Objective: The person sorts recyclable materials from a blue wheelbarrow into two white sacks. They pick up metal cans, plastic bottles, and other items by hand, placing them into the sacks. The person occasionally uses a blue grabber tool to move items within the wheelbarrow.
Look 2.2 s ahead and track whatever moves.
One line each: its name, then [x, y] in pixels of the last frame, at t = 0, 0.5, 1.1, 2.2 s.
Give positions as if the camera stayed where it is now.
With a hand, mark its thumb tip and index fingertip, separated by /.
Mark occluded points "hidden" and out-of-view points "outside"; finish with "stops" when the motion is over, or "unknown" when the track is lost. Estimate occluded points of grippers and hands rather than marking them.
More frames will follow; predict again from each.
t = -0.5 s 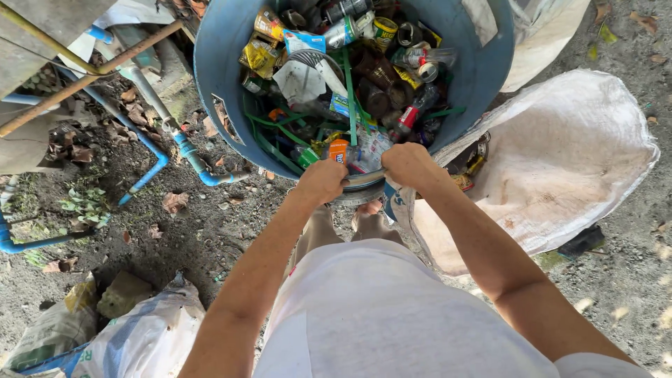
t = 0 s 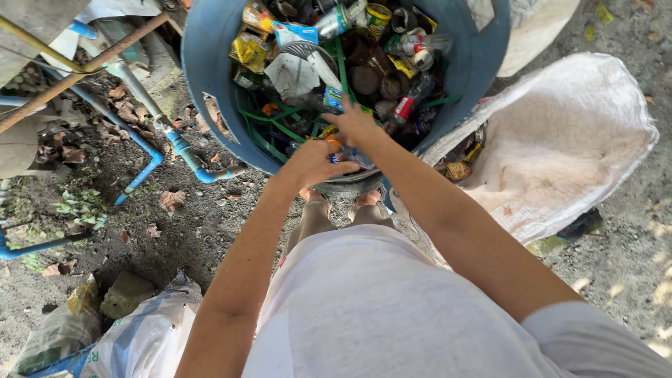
green plastic strap: [343, 71] [368, 96] [442, 127] hidden
blue and green packet: [335, 101] [335, 101] [335, 101] [371, 138]
white and red plastic pouch: [359, 156] [359, 156] [359, 156] [335, 193]
left hand: [355, 171]/[340, 159] [332, 168]/[326, 163] [372, 149]/[358, 98] [326, 180]/[322, 156]
right hand: [340, 141]/[329, 118] [390, 130]/[386, 118] [433, 155]/[427, 143] [389, 125]/[391, 118]

